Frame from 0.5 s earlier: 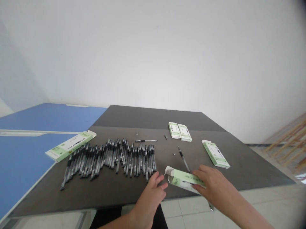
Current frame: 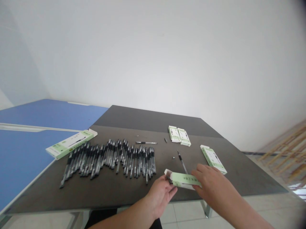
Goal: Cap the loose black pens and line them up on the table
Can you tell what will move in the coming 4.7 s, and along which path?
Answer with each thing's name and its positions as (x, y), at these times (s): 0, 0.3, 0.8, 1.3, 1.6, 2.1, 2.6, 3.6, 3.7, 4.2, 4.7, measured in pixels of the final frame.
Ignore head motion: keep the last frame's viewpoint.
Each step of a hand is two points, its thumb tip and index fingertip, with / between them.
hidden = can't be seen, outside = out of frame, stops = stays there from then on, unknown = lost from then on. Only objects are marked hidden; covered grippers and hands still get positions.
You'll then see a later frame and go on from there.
green and white pen box: (185, 181) (189, 182) (198, 194) (191, 192) (189, 192) (192, 188) (195, 203) (185, 208) (183, 206) (182, 200) (176, 183)
black gel pen with clear barrel: hidden hidden hidden hidden hidden hidden hidden hidden hidden (191, 174) (174, 169)
left hand: (173, 189)/(174, 175) (173, 189)/(173, 175) (175, 184)/(175, 181) (176, 194)/(179, 186) (172, 195)/(171, 179) (173, 190)/(182, 182) (188, 190)/(196, 190) (196, 214)/(189, 213) (195, 213)/(186, 211) (184, 156)/(185, 159) (168, 144)/(164, 147)
right hand: (198, 183)/(195, 182) (201, 185)/(199, 185) (202, 195)/(201, 190) (198, 201)/(195, 193) (192, 197)/(190, 192) (192, 196)/(188, 185) (181, 217)/(175, 196) (177, 218)/(178, 209) (176, 216)/(177, 208) (185, 205)/(183, 201) (177, 175)/(174, 181)

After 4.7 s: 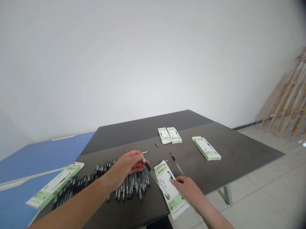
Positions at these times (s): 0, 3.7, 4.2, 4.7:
green and white pen box: (171, 190) (166, 184) stops
black gel pen with clear barrel: (156, 179) (167, 213) (169, 216) (176, 196)
left hand: (145, 155)/(144, 159) (156, 201)/(154, 200) (157, 203)/(159, 201) (159, 182)/(161, 175)

